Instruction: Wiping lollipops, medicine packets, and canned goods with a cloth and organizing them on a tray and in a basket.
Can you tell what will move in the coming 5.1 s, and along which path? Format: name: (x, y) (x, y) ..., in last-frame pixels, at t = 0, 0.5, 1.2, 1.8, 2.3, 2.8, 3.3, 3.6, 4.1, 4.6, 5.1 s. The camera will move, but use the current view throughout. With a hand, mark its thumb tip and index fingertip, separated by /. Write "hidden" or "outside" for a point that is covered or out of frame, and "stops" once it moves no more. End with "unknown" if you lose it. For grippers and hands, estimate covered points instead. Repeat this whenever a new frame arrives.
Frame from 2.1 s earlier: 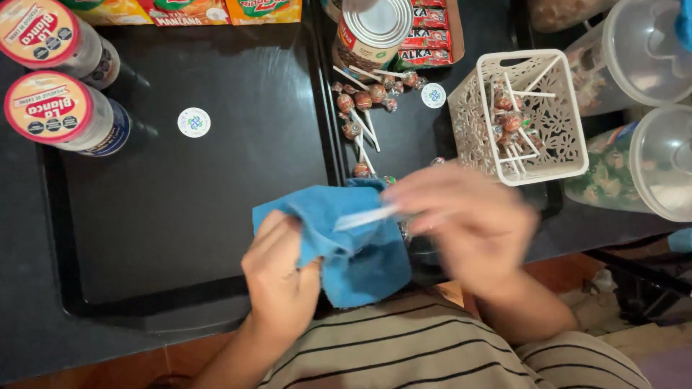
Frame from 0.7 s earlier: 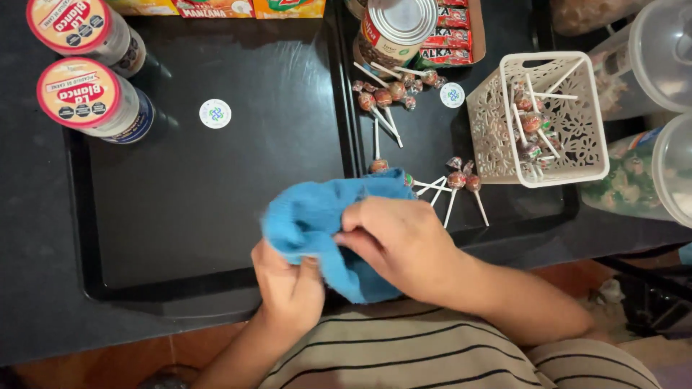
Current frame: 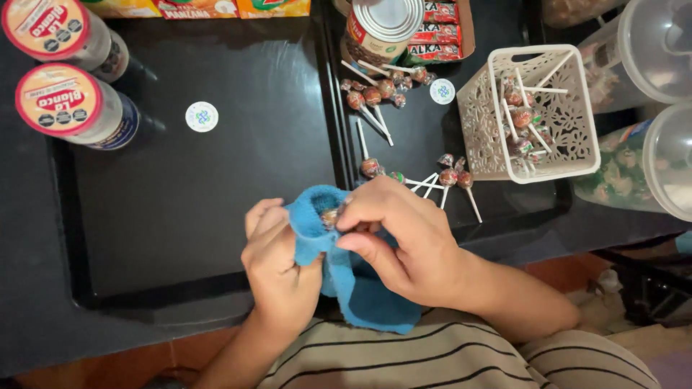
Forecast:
blue cloth: (348, 265) (359, 242) (298, 228) (308, 211) (319, 208) (348, 234) (313, 214) (311, 211) (304, 203) (330, 241) (315, 217)
red wrapped lollipop: (333, 217) (444, 181) hidden hidden hidden hidden hidden hidden hidden hidden hidden
red wrapped lollipop: (361, 106) (361, 106) (360, 110) (310, 228) (296, 198) (427, 161) hidden hidden hidden hidden hidden
red wrapped lollipop: (375, 104) (375, 104) (375, 104) (375, 104) (375, 104) (375, 104) (384, 106) (372, 105) (317, 231) (325, 192) (567, 65)
left hand: (321, 226)/(325, 246) (316, 229)/(321, 242) (268, 237)/(275, 230) (304, 210)/(306, 222) (297, 221)/(316, 220) (314, 222)/(315, 236) (263, 221)/(284, 207) (255, 221)/(275, 191) (270, 192)/(300, 185) (321, 224)/(320, 243) (270, 225)/(285, 207)
right hand: (349, 242)/(343, 224) (457, 209)/(455, 179) (384, 124)/(386, 122) (321, 232)/(328, 247) (332, 221)/(342, 231) (443, 178)/(437, 169) (401, 145)/(397, 112) (406, 127)/(394, 116) (326, 236)/(311, 244) (353, 218)/(326, 191) (555, 103)/(564, 75)

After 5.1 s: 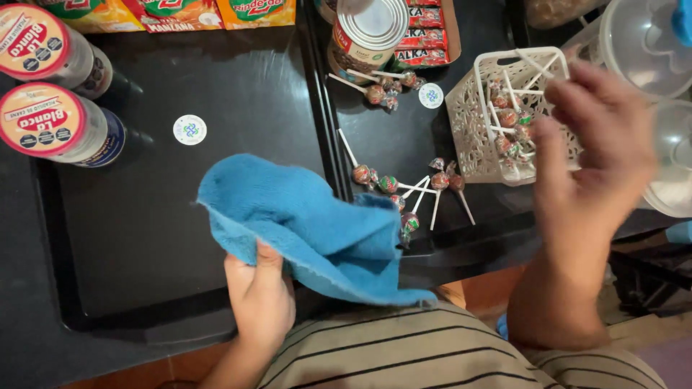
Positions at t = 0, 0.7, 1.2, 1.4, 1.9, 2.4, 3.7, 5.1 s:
blue cloth: (308, 229) (308, 225) (318, 243) (311, 232) (338, 245) (359, 253) (317, 222) (364, 180)
red wrapped lollipop: (359, 170) (368, 160) (339, 224) (319, 222) hidden hidden hidden hidden
orange-red wrapped lollipop: (371, 93) (371, 93) (371, 93) (371, 93) (371, 93) (371, 93) (364, 115) (334, 187)
left hand: (262, 240)/(277, 220) (281, 241)/(280, 210) (322, 251)/(306, 244) (305, 243)/(318, 238) (331, 240)/(337, 239) (350, 238)/(346, 248) (231, 254)/(265, 187) (345, 200)/(349, 187)
right hand: (543, 111)/(551, 83) (364, 174)/(365, 171) (346, 218)/(340, 209) (342, 249)/(369, 260) (356, 234)/(328, 223) (398, 246)/(381, 233) (391, 144)/(372, 126) (366, 205)/(358, 199)

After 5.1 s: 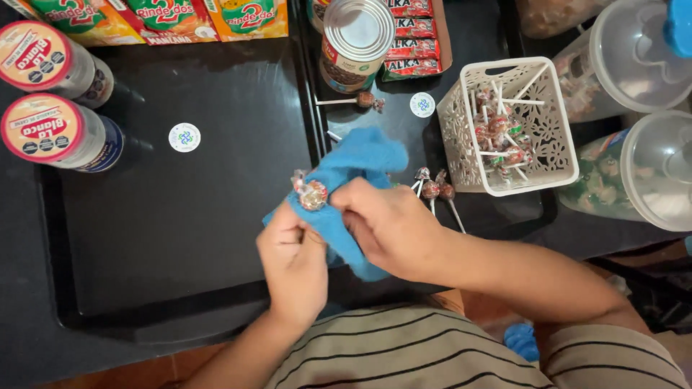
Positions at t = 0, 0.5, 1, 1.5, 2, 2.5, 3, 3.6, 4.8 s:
blue cloth: (344, 189) (358, 218) (273, 197) (304, 210) (310, 217) (319, 205) (331, 207) (332, 210) (302, 215)
orange-red wrapped lollipop: (315, 196) (427, 172) hidden hidden hidden hidden hidden hidden hidden
red wrapped lollipop: (336, 138) (336, 138) (336, 138) (331, 192) (311, 233) (324, 237) (376, 257) (491, 110) hidden
dark red wrapped lollipop: (361, 100) (361, 100) (361, 100) (361, 100) (361, 100) (361, 100) (361, 100) (361, 100) (293, 154)
left hand: (324, 208)/(330, 195) (309, 219)/(323, 204) (204, 244)/(153, 206) (291, 233)/(278, 203) (295, 241)/(305, 219) (317, 234)/(307, 212) (311, 236)/(322, 221) (278, 241)/(297, 217) (289, 230)/(261, 194)
right hand: (348, 213)/(339, 207) (447, 180)/(442, 177) (400, 185)/(388, 162) (327, 215)/(336, 206) (335, 229)/(335, 218) (342, 226)/(334, 210) (361, 275)/(352, 250) (494, 153)/(485, 105) (332, 177)/(297, 150)

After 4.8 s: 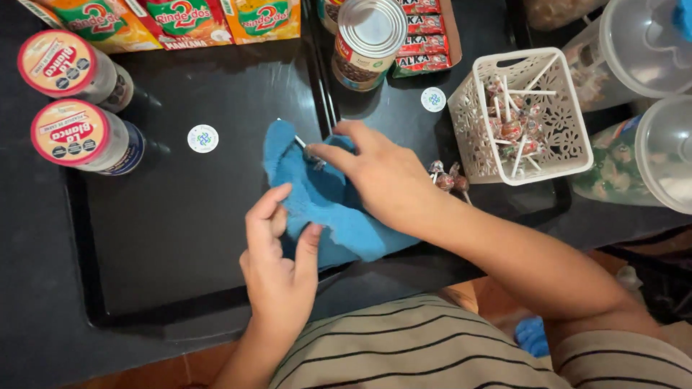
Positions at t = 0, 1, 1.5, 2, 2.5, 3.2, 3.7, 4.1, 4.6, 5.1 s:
blue cloth: (324, 211) (324, 254) (316, 193) (341, 204) (313, 200) (320, 196) (327, 195) (312, 199) (331, 207) (331, 206)
dark red wrapped lollipop: (310, 153) (328, 230) (315, 214) (371, 241) (522, 89) stops
green wrapped lollipop: (413, 185) (413, 185) (413, 185) (413, 185) (413, 185) (343, 232) (317, 219) (337, 223) (504, 136) (506, 141)
red wrapped lollipop: (411, 198) (411, 198) (411, 198) (411, 198) (411, 198) (411, 198) (411, 198) (411, 198) (411, 198) (394, 173)
left hand: (313, 226)/(284, 192) (306, 247)/(307, 245) (285, 252)/(280, 210) (323, 243)/(343, 227) (286, 255)/(283, 214) (326, 231)/(330, 225) (320, 241)/(316, 195) (318, 240)/(348, 232) (320, 233)/(338, 221) (334, 254)/(319, 208)
right hand: (350, 175)/(315, 148) (335, 226)/(335, 215) (358, 230)/(362, 231) (355, 252)/(342, 229) (481, 166)/(466, 160) (349, 230)/(341, 227) (345, 229)/(341, 232) (358, 246)/(335, 228) (506, 143)/(496, 120) (393, 182)/(395, 170)

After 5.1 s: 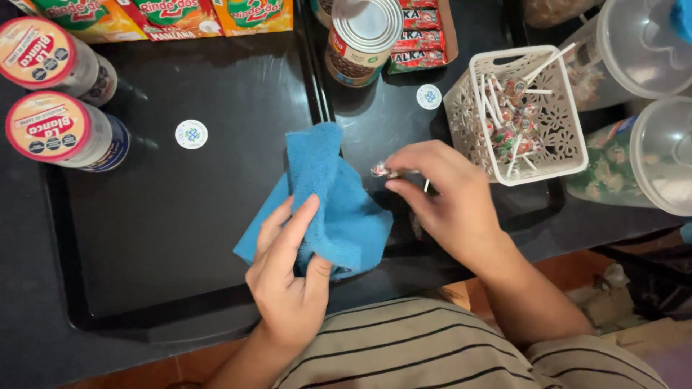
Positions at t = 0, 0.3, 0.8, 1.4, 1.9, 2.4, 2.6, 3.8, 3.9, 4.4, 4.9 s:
blue cloth: (324, 205) (307, 194) (319, 203) (320, 210) (331, 218) (332, 218) (332, 216) (333, 217) (333, 217) (330, 218) (315, 209)
dark red wrapped lollipop: (520, 84) (520, 84) (520, 84) (520, 84) (520, 84) (521, 86) (554, 64) (532, 116) (527, 111) stops
red wrapped lollipop: (389, 171) (309, 240) (311, 239) (349, 236) (505, 114) stops
green and purple wrapped lollipop: (426, 209) (426, 209) (426, 209) (426, 209) (426, 209) (426, 209) (426, 209) (426, 209) (426, 209) (413, 209) (337, 223)
left hand: (327, 255)/(312, 207) (309, 252)/(317, 220) (317, 240)/(318, 218) (300, 238)/(315, 202) (307, 235)/(308, 207) (312, 237)/(314, 215) (312, 236)/(312, 213) (314, 240)/(311, 216) (312, 237)/(312, 214) (325, 248)/(307, 212) (309, 235)/(331, 229)
right hand: (388, 180)/(390, 168) (341, 231)/(316, 238) (328, 254)/(331, 257) (357, 242)/(351, 233) (532, 130)/(533, 135) (536, 75)/(541, 60) (567, 84)/(590, 75) (541, 104)/(556, 105) (565, 103)/(549, 111) (402, 225)/(401, 206) (338, 234)/(337, 204)

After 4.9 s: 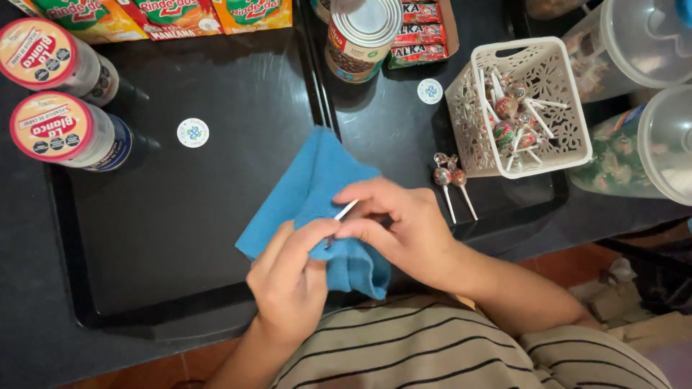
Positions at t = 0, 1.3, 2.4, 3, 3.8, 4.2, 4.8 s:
blue cloth: (316, 205) (317, 207) (306, 213) (300, 202) (311, 202) stops
green and purple wrapped lollipop: (337, 218) (547, 134) (542, 134) stops
red wrapped lollipop: (442, 179) (442, 179) (338, 233) (354, 225) (540, 146) (532, 150) (532, 150)
brown-red wrapped lollipop: (458, 180) (458, 180) (458, 180) (458, 180) (458, 180) (450, 164) (386, 171)
left hand: (311, 231)/(332, 225) (302, 226)/(336, 212) (305, 235)/(303, 215) (304, 231)/(331, 221) (301, 247)/(337, 215) (296, 245)/(317, 217) (318, 240)/(299, 214)
right hand: (339, 230)/(338, 200) (552, 127)/(550, 118) (352, 232)/(345, 237) (358, 232)/(347, 210) (547, 130)/(545, 130) (446, 216)/(445, 190) (408, 192)/(403, 189)

